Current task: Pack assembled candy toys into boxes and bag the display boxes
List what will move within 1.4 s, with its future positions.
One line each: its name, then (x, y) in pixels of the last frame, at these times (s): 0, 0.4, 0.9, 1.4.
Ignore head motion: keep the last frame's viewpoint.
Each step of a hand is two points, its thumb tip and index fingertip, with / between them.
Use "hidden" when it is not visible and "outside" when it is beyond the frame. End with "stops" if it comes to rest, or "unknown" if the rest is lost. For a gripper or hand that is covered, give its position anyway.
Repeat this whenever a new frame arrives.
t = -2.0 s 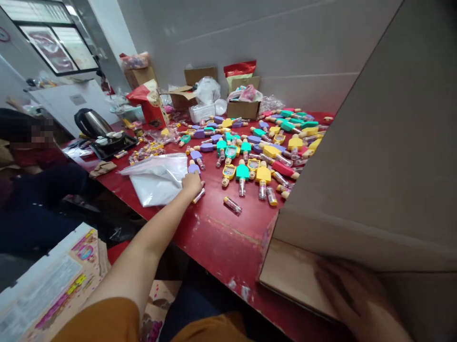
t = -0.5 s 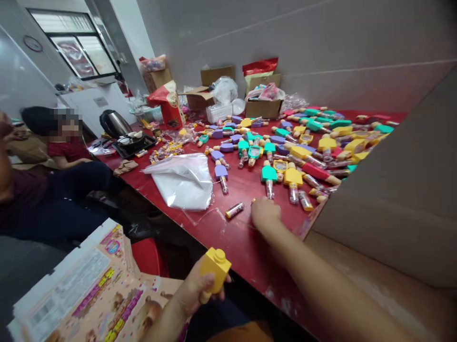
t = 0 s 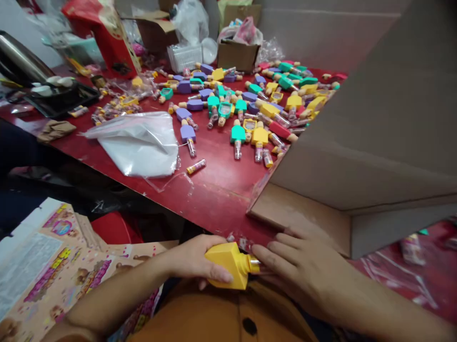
yellow bear-topped toy: (226, 265) (243, 314) (239, 310) (238, 281)
clear candy tube: (260, 266) (266, 291) (273, 319) (259, 288)
left hand: (232, 282)/(230, 261) (247, 334)/(228, 304) (245, 330)/(228, 307) (246, 314)/(228, 287)

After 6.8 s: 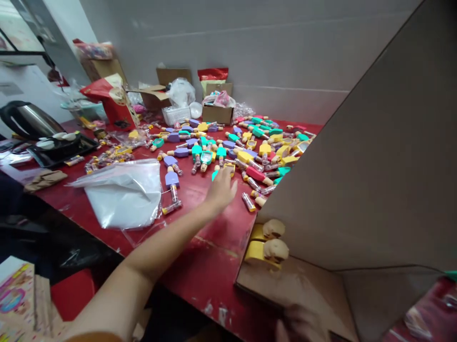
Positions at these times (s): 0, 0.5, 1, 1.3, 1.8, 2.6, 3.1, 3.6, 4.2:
cardboard display box: (361, 209) (361, 209) (361, 209) (361, 209) (361, 209) (361, 209) (361, 209) (361, 209) (329, 216)
yellow bear-topped toy: (229, 170) (251, 187) (200, 220) (192, 315) outside outside outside (335, 325) (262, 291)
clear candy tube: (248, 202) (248, 203) (217, 228) outside outside outside outside (273, 289) (243, 276)
left hand: (234, 183)/(233, 178) (251, 186)/(249, 182) (221, 232)/(222, 226) outside/(214, 318) outside outside outside (236, 266)/(231, 251) (237, 282)/(240, 273)

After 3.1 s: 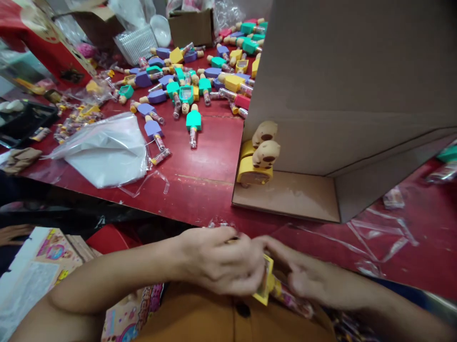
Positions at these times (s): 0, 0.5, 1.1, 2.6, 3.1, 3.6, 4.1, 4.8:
cardboard display box: (336, 114) (336, 114) (323, 112) (427, 30) outside outside (253, 56) (265, 77)
yellow bear-topped toy: (264, 278) (331, 195) (256, 191) (192, 197) stops
clear candy tube: (291, 301) (268, 200) (238, 196) hidden hidden hidden hidden hidden
green bear-topped toy: hidden hidden hidden (377, 166) (304, 141) (223, 158) stops
green bear-topped toy: hidden hidden hidden hidden outside (422, 154) (319, 247) (230, 181)
left hand: (251, 268)/(259, 264) (232, 191)/(226, 181) (235, 204)/(237, 197) (233, 197)/(231, 184) (234, 194)/(237, 183) (192, 196)/(188, 197) (295, 299)/(294, 252) (193, 203)/(190, 195)
right hand: (280, 301)/(241, 271) (294, 198)/(294, 197) (254, 199)/(250, 205) (398, 143)/(414, 156) (301, 132)/(312, 130) (394, 131)/(423, 147) (347, 255)/(309, 218) (236, 187)/(232, 177)

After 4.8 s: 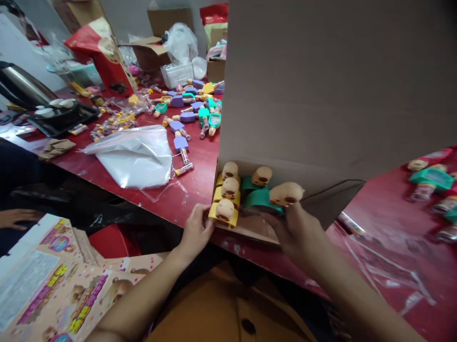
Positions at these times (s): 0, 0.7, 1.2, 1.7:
cardboard display box: (303, 123) (298, 95) stops
green bear-topped toy: outside outside (328, 259) (311, 230)
right hand: (264, 207)/(261, 197) (442, 212)/outside (347, 304)/(336, 280) (310, 240)/(310, 229)

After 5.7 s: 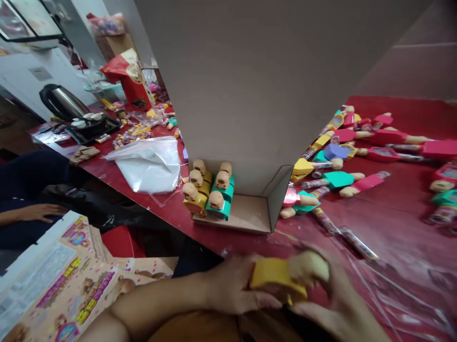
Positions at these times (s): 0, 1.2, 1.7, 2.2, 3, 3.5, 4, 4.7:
cardboard display box: (246, 114) (246, 114) (246, 114) (246, 114) (246, 114) (246, 114) (246, 114) (234, 107)
yellow bear-topped toy: (278, 277) (247, 178) stops
yellow bear-topped toy: hidden hidden (329, 147) (262, 206) (247, 190) stops
purple bear-topped toy: hidden hidden hidden hidden hidden (406, 235) (297, 219) (247, 202)
left hand: (292, 307)/(280, 280) (234, 191)/(240, 171) (235, 192)/(240, 172) (241, 193)/(249, 174) (236, 197)/(250, 189) (296, 303)/(286, 244) (213, 236)/(215, 234) (193, 209)/(195, 206)
right hand: (281, 308)/(283, 252) (296, 178)/(297, 164) (333, 157)/(330, 148) (266, 213)/(263, 211) unknown

